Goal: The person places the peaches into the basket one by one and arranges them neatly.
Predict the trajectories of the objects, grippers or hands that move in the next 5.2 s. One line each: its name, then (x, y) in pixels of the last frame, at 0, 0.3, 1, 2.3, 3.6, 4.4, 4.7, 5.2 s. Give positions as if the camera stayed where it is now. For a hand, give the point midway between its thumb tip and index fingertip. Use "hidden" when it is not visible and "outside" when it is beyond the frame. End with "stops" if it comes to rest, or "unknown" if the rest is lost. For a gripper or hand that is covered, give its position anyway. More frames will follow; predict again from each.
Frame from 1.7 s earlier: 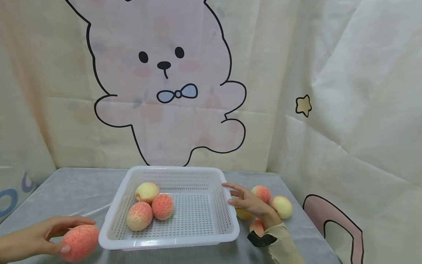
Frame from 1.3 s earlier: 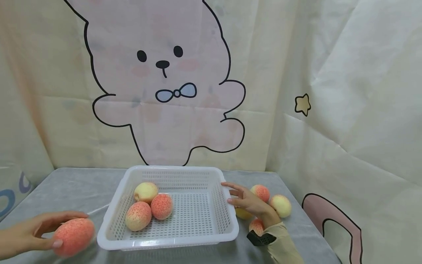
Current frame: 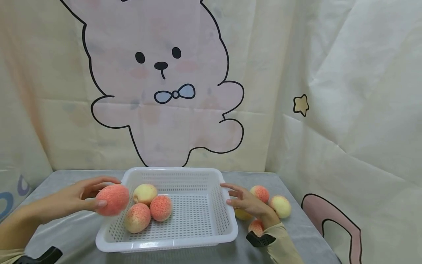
pink and pale yellow peach: (112, 200) (121, 201) (135, 200) (154, 210) (153, 229) (165, 230) stops
left hand: (114, 193) (124, 194) (138, 196) (159, 207) (159, 230) (162, 224) (161, 215) (151, 198)

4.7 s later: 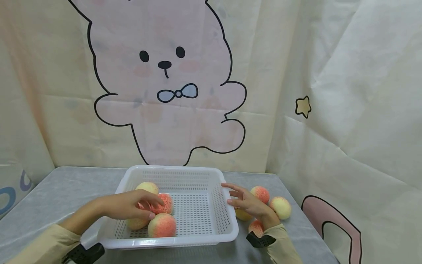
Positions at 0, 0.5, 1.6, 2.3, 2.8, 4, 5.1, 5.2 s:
red-speckled pale yellow peach: (280, 208) (280, 208) (280, 208) (280, 208) (281, 207) (264, 171) (218, 164) (214, 163)
left hand: (162, 213) (152, 196) (125, 184) (125, 188) stops
right hand: (227, 194) (227, 194) (227, 193) (261, 182) (283, 194) (265, 171) (219, 162) (215, 162)

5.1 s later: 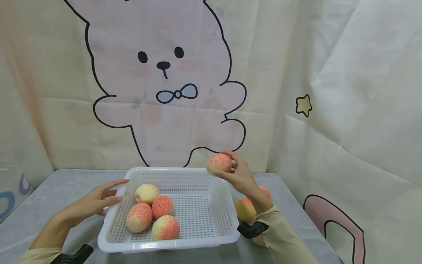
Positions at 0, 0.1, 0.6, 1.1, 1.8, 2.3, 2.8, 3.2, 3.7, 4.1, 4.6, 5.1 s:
red-speckled pale yellow peach: (219, 165) (215, 164) (197, 164) (190, 175) (186, 189) (183, 194) stops
right hand: (220, 163) (215, 163) (197, 163) (187, 174) (184, 188) (181, 194) (179, 189) (180, 188) (186, 180) (196, 176) (221, 168) (240, 167)

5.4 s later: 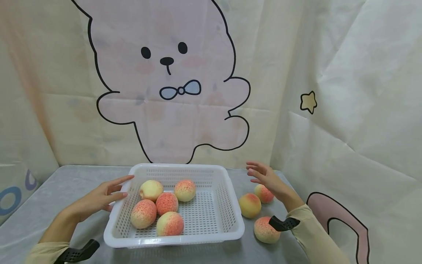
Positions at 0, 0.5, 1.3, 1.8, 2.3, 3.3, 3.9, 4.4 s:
pink and cream peach: (264, 193) (264, 193) (264, 193) (264, 192) (265, 190) (257, 169) (236, 173) (217, 181)
right hand: (251, 168) (263, 170) (269, 187) (267, 190) (268, 188) (259, 164) (238, 168) (218, 176)

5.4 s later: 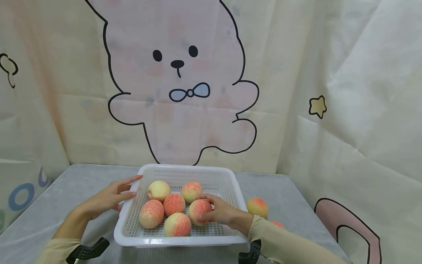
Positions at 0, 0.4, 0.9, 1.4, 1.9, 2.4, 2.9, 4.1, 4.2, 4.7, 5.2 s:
golden yellow peach with red blush: (257, 208) (257, 208) (257, 208) (257, 208) (257, 208) (257, 208) (257, 208) (257, 208) (257, 208) (259, 209) (258, 198)
right hand: (199, 211) (197, 210) (199, 207) (228, 184) (246, 179) (258, 179) (262, 185) (261, 201) (261, 202) (258, 206) (259, 194)

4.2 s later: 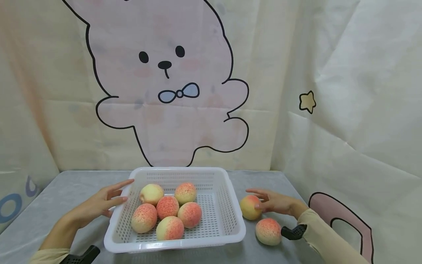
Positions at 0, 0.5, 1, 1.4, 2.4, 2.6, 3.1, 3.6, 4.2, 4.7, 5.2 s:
golden yellow peach with red blush: (251, 208) (251, 207) (250, 197) (246, 178) (212, 172) (209, 173) (206, 181) (204, 183) (204, 190) (204, 196) (206, 199)
right hand: (254, 200) (252, 204) (252, 191) (248, 174) (217, 166) (213, 168) (208, 176) (205, 178) (204, 188) (206, 195) (207, 198)

